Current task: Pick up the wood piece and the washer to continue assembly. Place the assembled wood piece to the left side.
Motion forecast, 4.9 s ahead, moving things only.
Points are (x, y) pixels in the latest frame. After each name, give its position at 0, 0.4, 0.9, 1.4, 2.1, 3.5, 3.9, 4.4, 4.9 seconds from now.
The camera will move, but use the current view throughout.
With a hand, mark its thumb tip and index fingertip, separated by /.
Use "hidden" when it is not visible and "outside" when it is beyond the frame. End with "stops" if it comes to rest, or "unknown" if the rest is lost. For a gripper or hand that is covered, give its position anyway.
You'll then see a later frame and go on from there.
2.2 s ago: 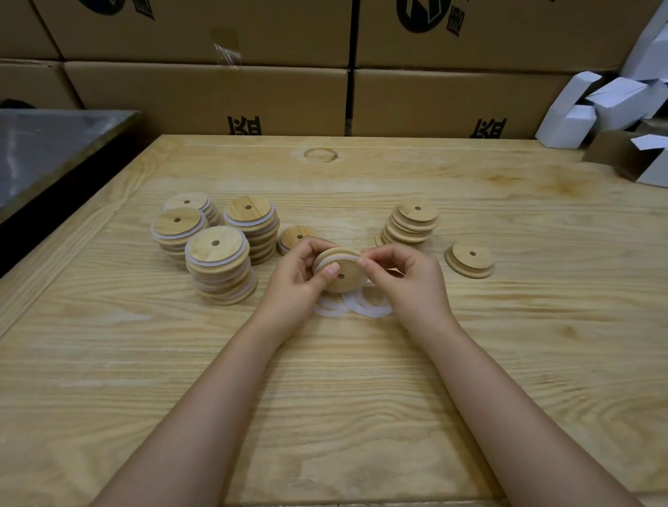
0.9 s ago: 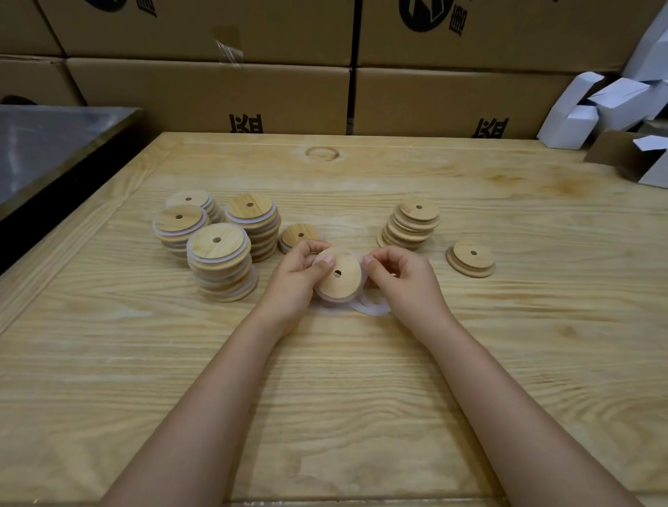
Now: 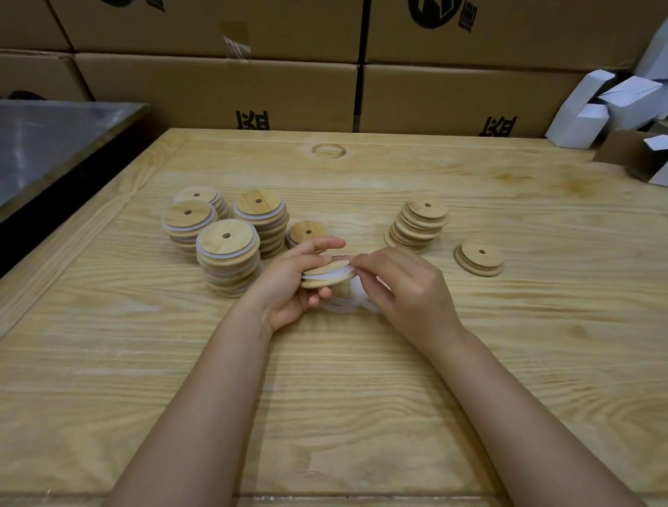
wooden lid with white ring: (328, 274) (327, 273) (329, 274) (337, 271) (374, 244) (306, 223) stops
round wooden lid: (479, 257) (479, 257) (479, 257) (479, 257) (479, 257) (467, 253) (493, 231) (359, 246) (351, 250)
white silicone washer: hidden hidden hidden hidden (345, 286) (345, 286) (345, 286) (359, 289) (371, 292)
left hand: (332, 259)/(344, 246) (330, 260)/(338, 243) (333, 260)/(339, 246) (333, 243)/(339, 231) (312, 223)/(327, 239) (306, 241)/(310, 265) (321, 237)/(335, 253) (353, 245)/(356, 235) (350, 250)/(361, 223)
right hand: (363, 259)/(357, 257) (363, 263)/(357, 265) (365, 261)/(361, 265) (366, 264)/(357, 260) (388, 250)/(394, 228) (452, 250)/(485, 244) (481, 225)/(521, 217) (362, 269)/(375, 223) (381, 275)/(379, 271)

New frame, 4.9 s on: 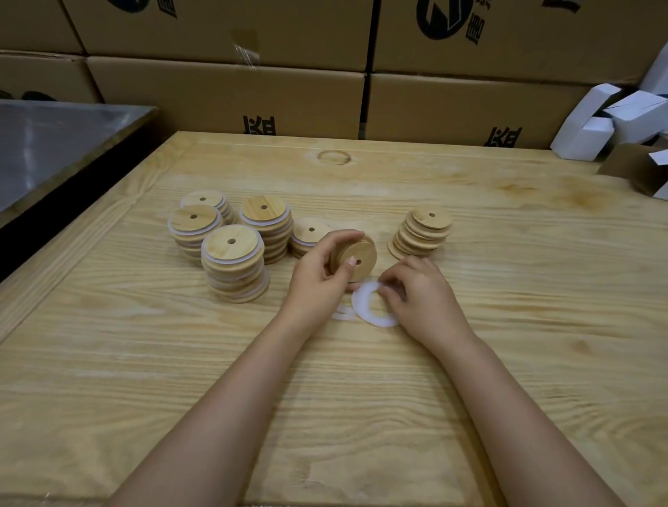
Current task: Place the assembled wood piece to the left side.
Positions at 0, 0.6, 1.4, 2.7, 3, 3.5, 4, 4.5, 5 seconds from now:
round wooden lid: (355, 258) (357, 266) (368, 271) (360, 256) (376, 261) (363, 264) (361, 261) (364, 273) (363, 267)
white silicone washer: (374, 300) (359, 275) (369, 274) (360, 259) (376, 264) (365, 267) stops
left hand: (353, 258)/(366, 232) (375, 265)/(370, 253) (353, 259)/(352, 261) (340, 251)/(344, 239) (365, 263)/(362, 244) (362, 261)/(363, 250) (353, 259)/(356, 250) (367, 269)/(364, 260) (356, 266)/(354, 258)
right hand: (384, 284)/(382, 280) (377, 261)/(379, 259) (388, 259)/(386, 259) (384, 257)/(385, 255) (398, 251)/(398, 249) (384, 260)/(386, 254) (385, 258)/(387, 255) (379, 261)/(381, 255) (388, 255)/(387, 253)

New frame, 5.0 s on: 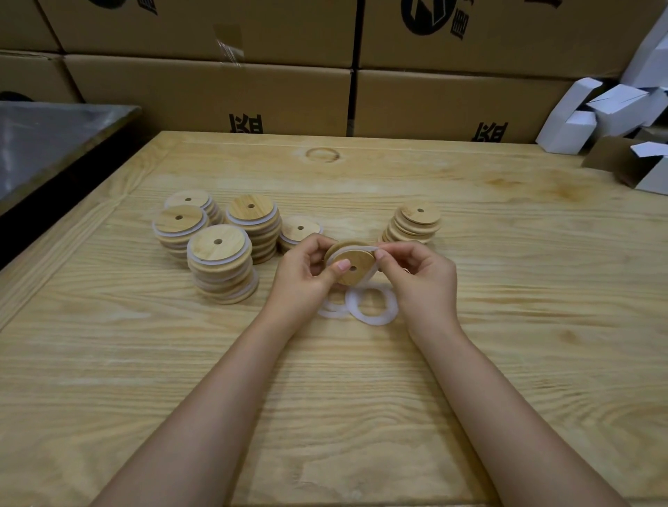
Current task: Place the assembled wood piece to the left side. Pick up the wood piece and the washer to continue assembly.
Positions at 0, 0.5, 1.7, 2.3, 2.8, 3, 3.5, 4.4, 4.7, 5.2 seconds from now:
round wooden lid: (352, 264) (345, 264) (343, 251) (343, 254) (339, 259) (332, 257) (330, 265) (345, 229) (303, 218) (301, 221)
white silicone washer: (353, 267) (345, 265) (343, 254) (343, 255) (339, 263) (332, 261) (330, 269) (344, 235) (302, 225) (301, 228)
left hand: (346, 264)/(344, 255) (348, 259)/(347, 252) (337, 257)/(332, 242) (334, 255)/(337, 243) (332, 247)/(336, 243) (323, 244)/(335, 239) (324, 247)/(341, 248) (308, 236)/(327, 262) (311, 248)/(315, 276) (310, 249)/(312, 277)
right hand: (377, 251)/(376, 249) (366, 258)/(369, 252) (363, 259)/(370, 259) (365, 258)/(372, 260) (365, 255)/(367, 260) (370, 256)/(367, 246) (367, 258)/(364, 261) (363, 224)/(366, 210) (320, 208)/(325, 216) (341, 189)/(356, 171)

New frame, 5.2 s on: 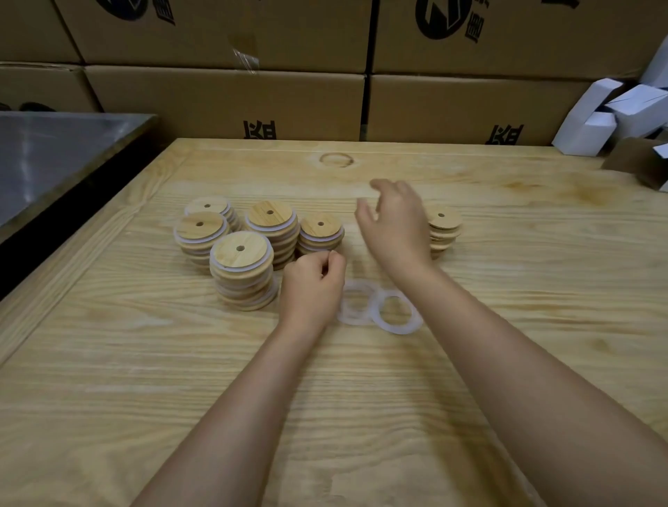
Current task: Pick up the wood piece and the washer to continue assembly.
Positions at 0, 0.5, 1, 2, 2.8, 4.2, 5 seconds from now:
round wooden lid: (444, 218) (438, 219) (376, 264) (359, 260) (355, 257) (379, 273) (382, 272)
white silicone washer: (396, 312) (396, 312) (396, 312) (387, 304) (391, 293) (381, 275) (383, 274)
left hand: (330, 255)/(333, 283) (330, 258)/(342, 283) (352, 241)/(360, 260) (347, 249)/(348, 234) (341, 247)/(341, 232) (358, 258)/(358, 263) (363, 261)/(361, 259)
right hand: (362, 194)/(375, 176) (417, 219)/(445, 202) (356, 284)/(375, 233) (395, 285)/(384, 271) (404, 270)/(396, 266) (387, 255)/(390, 251) (392, 255)/(394, 252)

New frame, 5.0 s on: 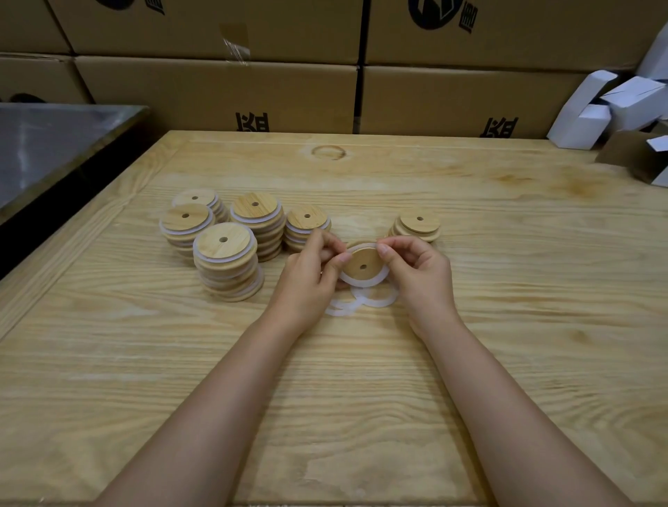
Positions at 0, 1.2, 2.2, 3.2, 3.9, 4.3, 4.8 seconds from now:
round wooden lid: (363, 263) (358, 252) (343, 252) (346, 259) (345, 260) (350, 259) (346, 255)
white silicone washer: (363, 266) (359, 253) (344, 254) (347, 258) (345, 257) (350, 256) (346, 252)
left hand: (347, 252)/(344, 250) (339, 251)/(338, 241) (330, 245)/(336, 233) (339, 255)/(343, 239) (345, 248)/(345, 235) (345, 256)/(351, 235) (341, 254)/(347, 236)
right hand: (377, 247)/(378, 244) (381, 239)/(381, 239) (366, 251)/(367, 247) (369, 250)/(367, 245) (361, 254)/(362, 246) (372, 252)/(368, 246) (370, 254)/(366, 251)

